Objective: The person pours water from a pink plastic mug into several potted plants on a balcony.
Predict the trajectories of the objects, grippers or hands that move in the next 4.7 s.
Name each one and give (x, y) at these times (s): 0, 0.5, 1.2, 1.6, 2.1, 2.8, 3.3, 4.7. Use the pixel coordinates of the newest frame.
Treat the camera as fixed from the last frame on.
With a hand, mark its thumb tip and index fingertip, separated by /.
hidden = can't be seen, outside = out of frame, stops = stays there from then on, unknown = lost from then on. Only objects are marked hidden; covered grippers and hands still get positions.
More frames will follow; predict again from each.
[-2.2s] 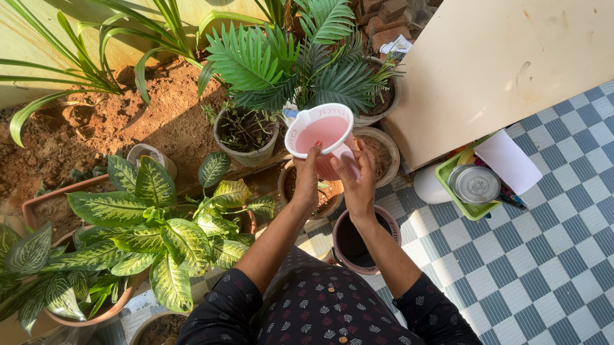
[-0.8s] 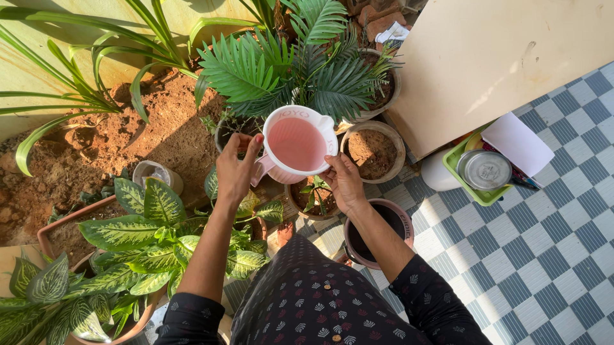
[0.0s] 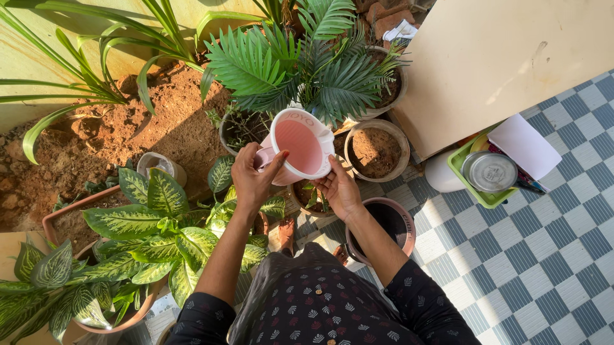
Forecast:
pink plastic mug: (296, 148) (291, 159) (284, 166) (285, 164) (283, 163) (283, 160) (284, 161) (293, 163)
left hand: (287, 154)/(263, 165) (295, 172)/(264, 177) (296, 184)/(263, 183) (296, 183)/(263, 182) (297, 185)/(265, 180) (301, 182)/(269, 176) (304, 177)/(273, 172) (306, 175)/(274, 169)
right hand: (333, 158)/(322, 165) (344, 148)/(329, 146) (337, 152)/(322, 150) (333, 153)/(320, 152) (330, 155)/(316, 154) (328, 156)/(314, 155) (326, 157)/(313, 157) (333, 158)/(321, 156)

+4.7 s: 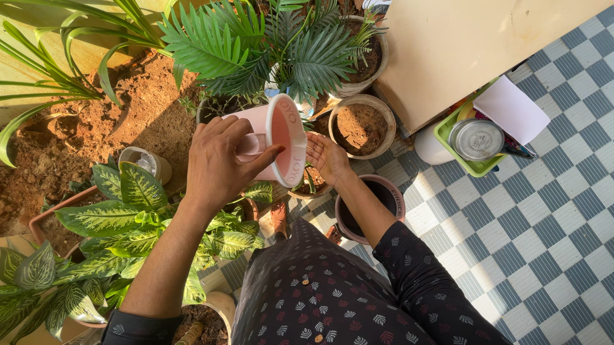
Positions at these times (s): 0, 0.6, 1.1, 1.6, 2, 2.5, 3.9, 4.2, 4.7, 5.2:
pink plastic mug: (266, 139) (269, 139) (269, 138) (269, 137) (269, 135) (270, 133) (271, 132) stops
left hand: (280, 150)/(247, 147) (285, 150)/(253, 146) (287, 151)/(256, 145) (286, 151)/(256, 143) (285, 149)/(254, 142) (287, 146)/(257, 139) stops

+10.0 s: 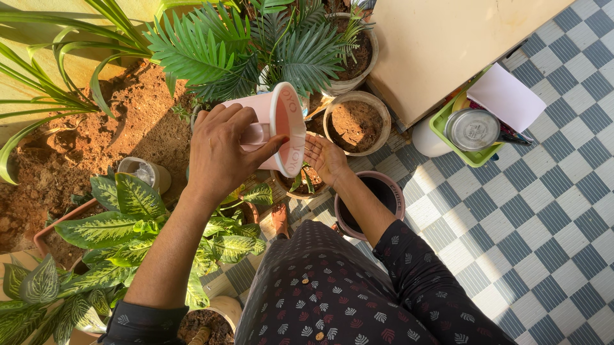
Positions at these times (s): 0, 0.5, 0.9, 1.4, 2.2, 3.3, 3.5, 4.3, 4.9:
pink plastic mug: (266, 128) (268, 134) (263, 137) (257, 137) (254, 134) (249, 129) (249, 129) (257, 127) (249, 131)
left hand: (284, 142)/(251, 136) (261, 139)/(230, 142) (248, 143)/(223, 154) (256, 148)/(227, 152) (267, 148)/(235, 152) (271, 146)/(235, 147) (271, 147)/(237, 146) (253, 136)/(221, 143) (245, 141)/(215, 148)

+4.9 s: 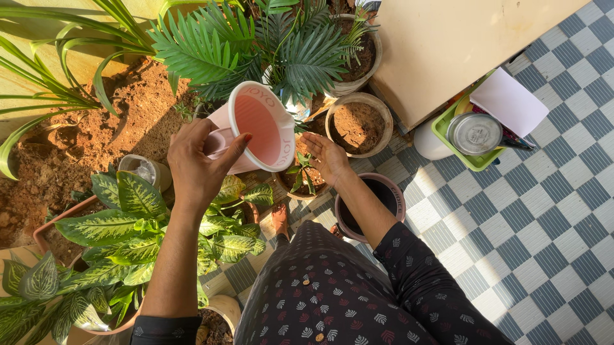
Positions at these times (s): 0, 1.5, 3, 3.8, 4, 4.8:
pink plastic mug: (251, 129) (249, 126) (260, 131) (280, 141) (289, 140) (327, 142)
left hand: (247, 140)/(217, 147) (271, 146)/(237, 146) (263, 144)/(233, 149) (259, 142)/(245, 160) (261, 146)/(269, 161) (356, 167)/(347, 151)
right hand: (319, 136)/(305, 135) (315, 132)/(298, 134) (322, 131)/(307, 131) (327, 141)/(323, 131) (336, 151)/(338, 142) (338, 153)/(354, 143)

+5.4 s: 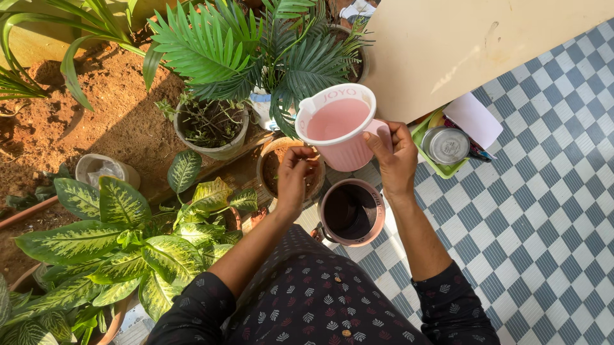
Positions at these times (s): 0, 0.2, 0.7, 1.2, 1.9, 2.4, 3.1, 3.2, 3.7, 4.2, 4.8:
pink plastic mug: (340, 127) (352, 121) (350, 128) (350, 128) (352, 128) (354, 131) (349, 131) (349, 131) (347, 132) (348, 133) (344, 136)
left hand: (308, 163)/(311, 155) (287, 138)/(292, 134) (292, 129)/(306, 125) (295, 130)/(308, 126) (299, 136)/(304, 135) (299, 137)/(305, 132) (300, 135)/(311, 131) (300, 134)/(311, 131) (301, 134)/(312, 131) (301, 135)/(313, 132) (300, 139)/(308, 135)
right hand: (366, 135)/(376, 125) (379, 130)/(390, 115) (374, 138)/(389, 120) (364, 142)/(382, 122) (382, 136)/(394, 119) (374, 144)/(387, 126) (361, 148)/(378, 127) stops

